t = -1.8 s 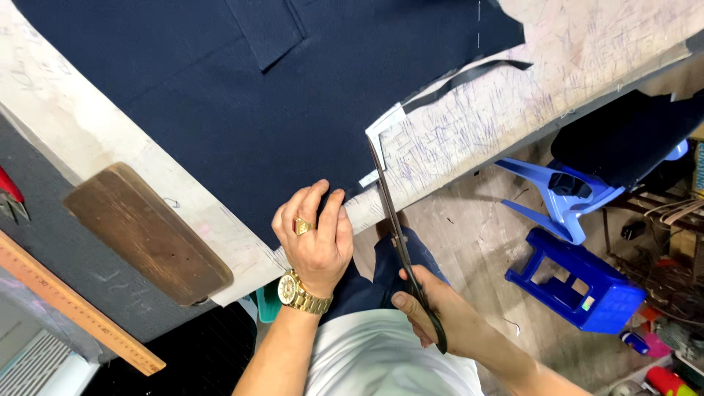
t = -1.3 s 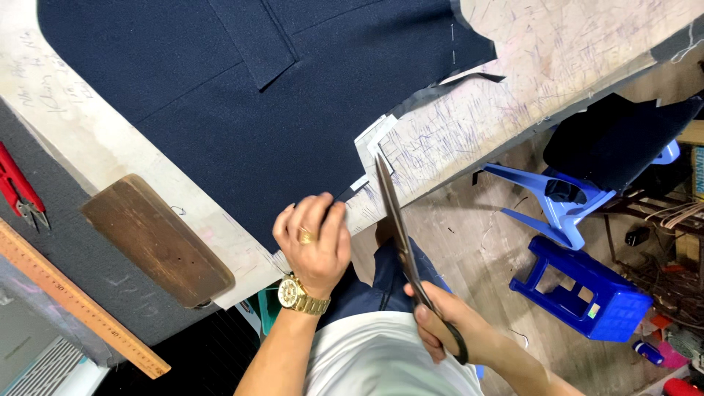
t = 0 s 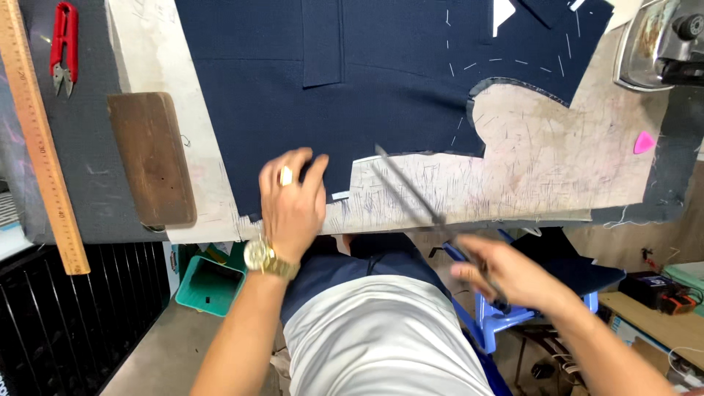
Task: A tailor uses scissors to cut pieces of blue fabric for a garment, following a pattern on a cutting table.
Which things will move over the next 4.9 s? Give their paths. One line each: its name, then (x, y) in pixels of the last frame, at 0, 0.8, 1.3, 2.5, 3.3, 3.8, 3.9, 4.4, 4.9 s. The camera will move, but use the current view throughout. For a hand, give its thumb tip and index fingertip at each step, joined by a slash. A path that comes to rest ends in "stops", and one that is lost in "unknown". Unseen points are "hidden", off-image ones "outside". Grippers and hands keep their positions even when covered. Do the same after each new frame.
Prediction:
large metal tailor's scissors: (442, 228) (372, 89) (377, 106) (398, 240) (461, 222) (473, 196) stops
left hand: (317, 174)/(327, 158) (325, 162)/(351, 147) (327, 164)/(348, 153) (335, 161)/(352, 152) (330, 167)/(347, 161) (336, 174)/(347, 163) stops
right hand: (449, 271)/(448, 245) (395, 139)/(392, 116) (398, 156)/(398, 132) (393, 285)/(396, 291) (491, 247)/(478, 240) (518, 226)/(496, 189) (517, 222)/(495, 186) (512, 216)/(494, 198) (514, 218)/(496, 196)

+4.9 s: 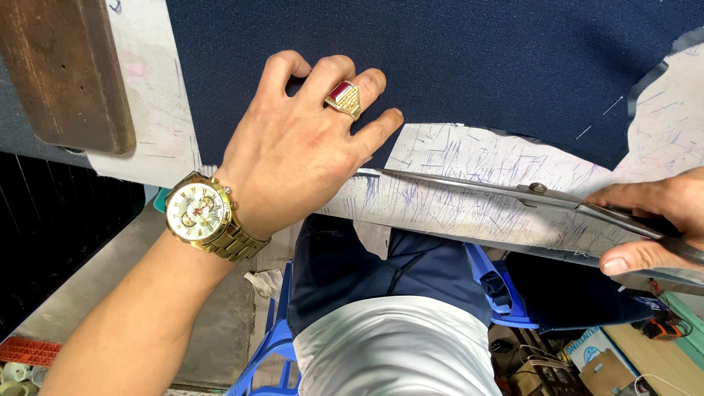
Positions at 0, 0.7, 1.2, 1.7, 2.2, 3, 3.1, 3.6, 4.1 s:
large metal tailor's scissors: (540, 196) (565, 200) outside outside outside stops
short white basting thread: (598, 119) (598, 119) hidden hidden hidden (608, 138) (461, 116) outside outside
left hand: (361, 131)/(387, 116) (366, 125)/(395, 114) (384, 162)/(406, 151) (610, 72)/(611, 66) (591, 114)/(603, 110) (577, 161)/(561, 169) (458, 177)/(469, 181) outside outside
right hand: (603, 264)/(580, 217) (623, 280)/(602, 222) (673, 313)/(673, 326) (669, 238)/outside (624, 104)/(663, 50) (636, 91)/(675, 48) (639, 91)/(669, 57) (678, 120)/outside (620, 176)/(660, 182)

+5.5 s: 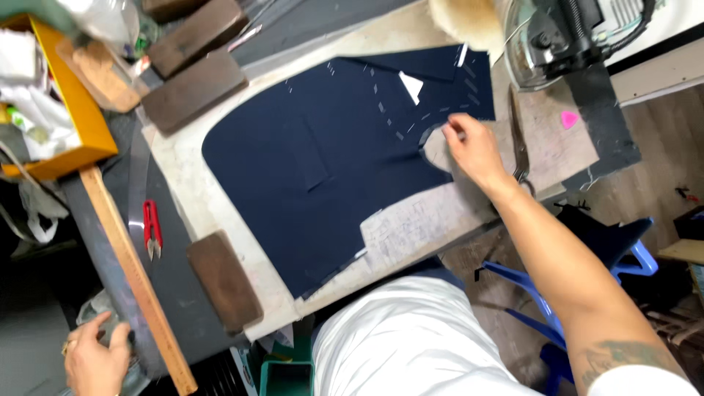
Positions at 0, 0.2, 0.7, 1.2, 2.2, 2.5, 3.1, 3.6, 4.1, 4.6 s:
navy jacket front panel with lining: (341, 154) (341, 152) (378, 112) (268, 125) (335, 186) (347, 178) (326, 170) (326, 164) (324, 171) (340, 155)
left hand: (128, 323)/(113, 308) (231, 212)/(230, 199) outside (202, 216)/(174, 211) (275, 266)/(253, 275) (254, 229)/(218, 230) (402, 132)/(403, 129) (396, 120)/(403, 122) (400, 117)/(407, 118) (424, 81)/(416, 77)
right hand: (444, 128)/(445, 126) (432, 67)/(425, 43) (491, 26)/outside (480, 113)/(471, 118) (464, 157)/(468, 144) (475, 160)/(479, 152) (426, 87)/(446, 56) (426, 91)/(420, 84) (416, 96)/(408, 94) (431, 39)/(429, 35)

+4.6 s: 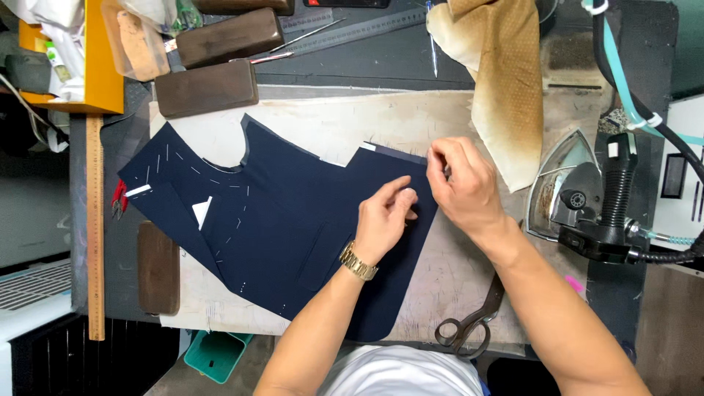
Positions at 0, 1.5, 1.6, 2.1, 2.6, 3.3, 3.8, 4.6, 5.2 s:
navy jacket front panel with lining: (286, 225) (279, 227) (272, 226) (282, 221) (297, 219) (296, 214) (301, 224) stops
left hand: (409, 190)/(409, 179) (60, 261)/(51, 252) (42, 262)/(29, 255) (271, 244)/(260, 214) (305, 248)/(304, 222) (342, 268)/(355, 250) (336, 218)/(341, 193) (339, 228)/(342, 203) (303, 239)/(302, 220)
right hand: (428, 158)/(426, 154) (350, 259)/(355, 252) (335, 263)/(339, 256) (318, 272)/(326, 258) (350, 282)/(355, 267) (369, 282)/(375, 271) (364, 268)/(376, 255) (371, 276)/(382, 264) (529, 281)/(535, 280)

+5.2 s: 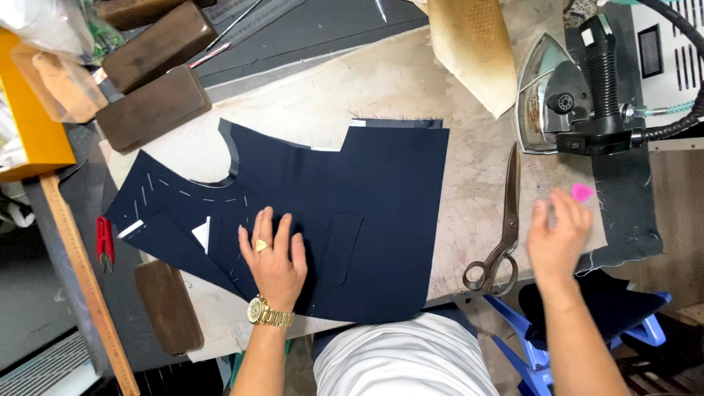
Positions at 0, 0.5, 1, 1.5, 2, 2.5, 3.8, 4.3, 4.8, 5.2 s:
large metal tailor's scissors: (509, 225) (509, 225) (509, 225) (509, 225) (509, 225) (506, 227) (459, 180) (470, 147) (476, 152) (476, 152)
navy jacket front panel with lining: (297, 220) (297, 220) (297, 220) (299, 232) (236, 183) (240, 184) (261, 220) (254, 190) (241, 155) (171, 219)
left hand: (295, 234)/(288, 215) (285, 259)/(285, 246) (227, 293)/(193, 295) (166, 244)/(163, 267) (196, 170)/(191, 153) (325, 244)/(325, 242) (373, 251)/(369, 247) (250, 251)/(231, 252) (202, 237)/(167, 225) (175, 230)/(104, 204)
right hand: (533, 203)/(539, 199) (479, 188)/(488, 175) (453, 199)/(460, 185) (392, 333)/(388, 325) (347, 288)/(350, 274) (477, 269)/(492, 256) (493, 210)/(496, 198) (499, 200)/(501, 167) (259, 347)/(254, 313) (302, 320)/(264, 312)

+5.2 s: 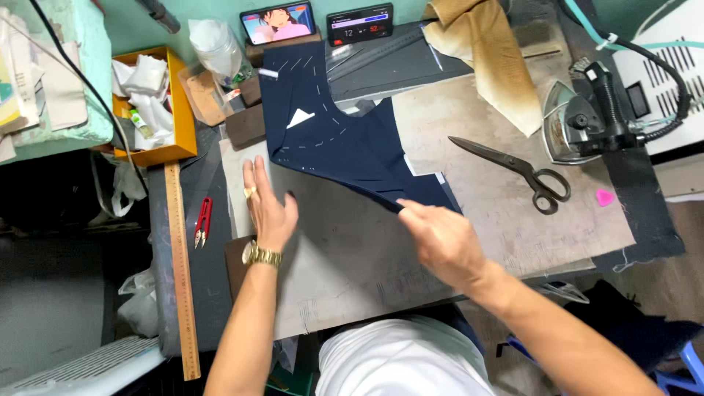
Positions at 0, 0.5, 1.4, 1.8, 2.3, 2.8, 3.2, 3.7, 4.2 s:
navy jacket front panel with lining: (341, 143) (466, 176) (346, 200) (349, 198) (353, 199) (360, 202) (368, 201) (361, 204) (351, 206)
left hand: (291, 194)/(261, 157) (268, 160)/(269, 153) (374, 251)/(379, 231) (374, 257)/(378, 233) (376, 258)/(380, 233) (378, 260)/(383, 235) (380, 260)/(384, 235) (382, 273)/(393, 256) (382, 271)/(389, 254)

